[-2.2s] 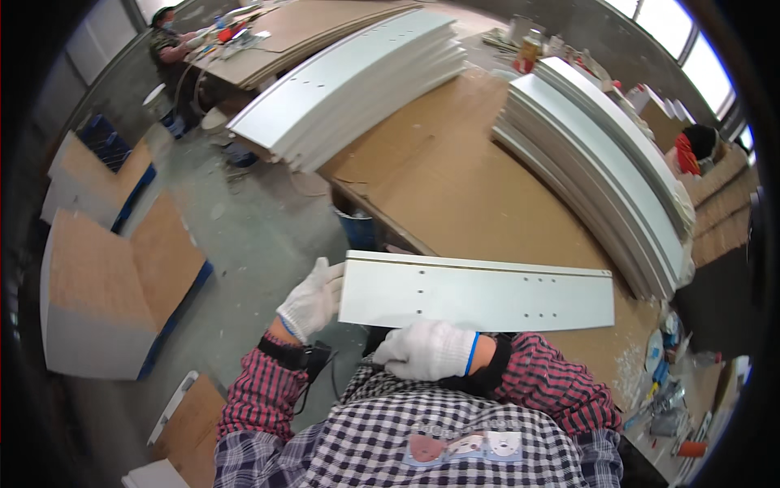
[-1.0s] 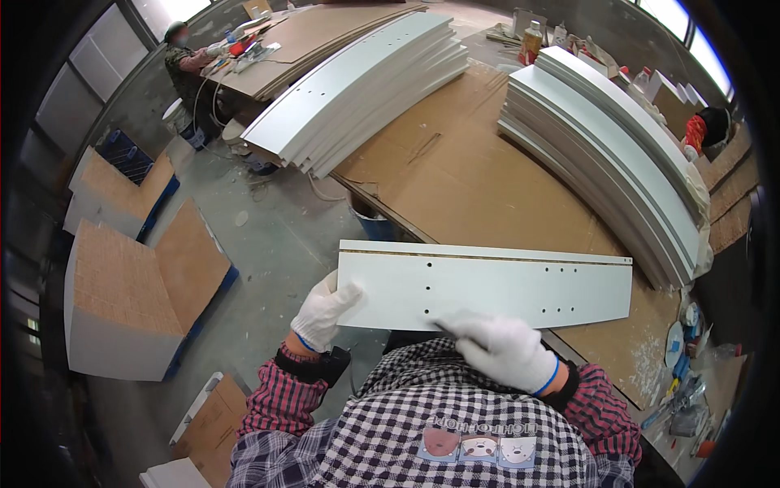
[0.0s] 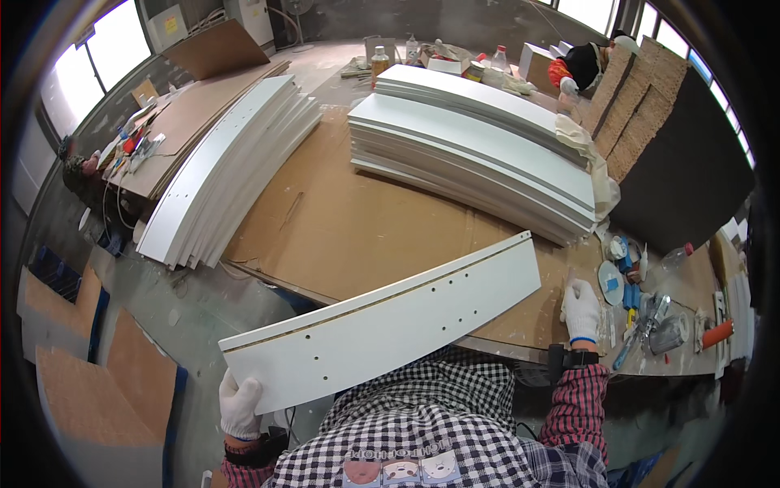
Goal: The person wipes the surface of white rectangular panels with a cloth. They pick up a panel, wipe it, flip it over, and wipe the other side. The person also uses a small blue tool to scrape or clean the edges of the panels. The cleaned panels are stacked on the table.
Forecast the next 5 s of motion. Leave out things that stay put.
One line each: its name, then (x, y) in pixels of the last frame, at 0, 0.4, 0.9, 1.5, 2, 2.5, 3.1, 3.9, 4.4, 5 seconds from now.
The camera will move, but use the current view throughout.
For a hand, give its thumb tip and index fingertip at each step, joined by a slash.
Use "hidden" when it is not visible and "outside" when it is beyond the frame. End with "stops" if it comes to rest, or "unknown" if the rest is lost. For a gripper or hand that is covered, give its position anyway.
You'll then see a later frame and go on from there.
small blue plastic scraper: (612, 284) (612, 284) (612, 284) (612, 284) (612, 284) (613, 280) (506, 239) (515, 235) (618, 281) (614, 282)
left hand: (251, 378)/(252, 356) (241, 377)/(244, 353) (239, 383)/(243, 358) (237, 372)/(236, 348) (226, 364)/(231, 349) (230, 365)/(231, 345) (235, 364)/(244, 353) (232, 361)/(242, 353) (234, 369)/(234, 349) (227, 378)/(226, 353)
right hand: (569, 287)/(569, 285) (515, 275)/(533, 244) (488, 260)/(507, 235) (574, 295)/(578, 286) (620, 305)/(621, 303) (602, 288)/(613, 283) (500, 249)/(502, 235) (511, 245)/(513, 231) (614, 283)/(628, 272) (479, 298)/(497, 246)

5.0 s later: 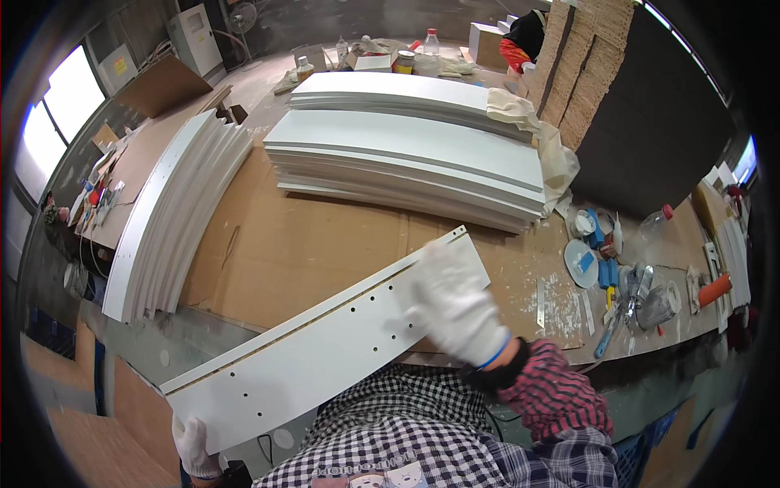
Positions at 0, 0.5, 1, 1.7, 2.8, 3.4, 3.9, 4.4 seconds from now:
white panel with groove and drilled holes: (339, 344) (342, 357) (335, 376) (334, 368) (334, 373) (295, 386) (298, 377) (312, 364)
thin metal scraper blade: (540, 301) (540, 301) (540, 301) (540, 301) (542, 297) (434, 326) (288, 347) (519, 285)
left hand: (190, 417)/(191, 393) (201, 435)/(195, 408) (181, 429)/(182, 422) (178, 420)/(168, 415) (180, 413)/(172, 405) (178, 410)/(147, 379) (168, 401)/(148, 371) (179, 382)/(173, 355)
right hand: (412, 315)/(424, 256) (497, 243)/(498, 234) (527, 266)/(506, 261) (265, 411)/(245, 353) (546, 307)/(553, 299) (515, 297)/(517, 285) (319, 369)/(296, 350) (530, 310)/(528, 291)

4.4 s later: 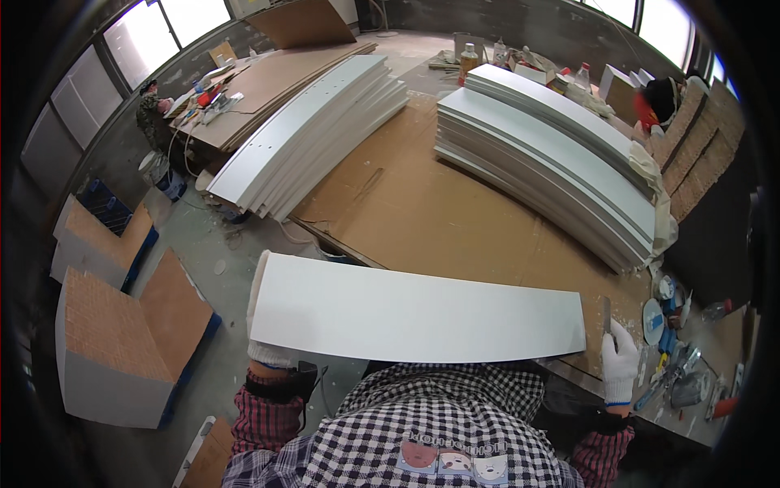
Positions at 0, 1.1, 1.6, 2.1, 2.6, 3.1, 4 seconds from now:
white panel with groove and drilled holes: (420, 316) (419, 287) (428, 290) (402, 284) (432, 332) (423, 331) (400, 225)
left hand: (273, 286)/(274, 258) (503, 383)/(523, 321) (325, 286)/(304, 247) (256, 277)/(209, 247) (264, 318)/(228, 281) (253, 315)/(234, 285) (194, 316)/(205, 291)
right hand: (609, 338)/(612, 321) (510, 323)/(512, 288) (517, 327)/(515, 293) (530, 324)/(531, 297) (440, 402)/(442, 318) (583, 331)/(589, 314) (601, 265)/(597, 245)

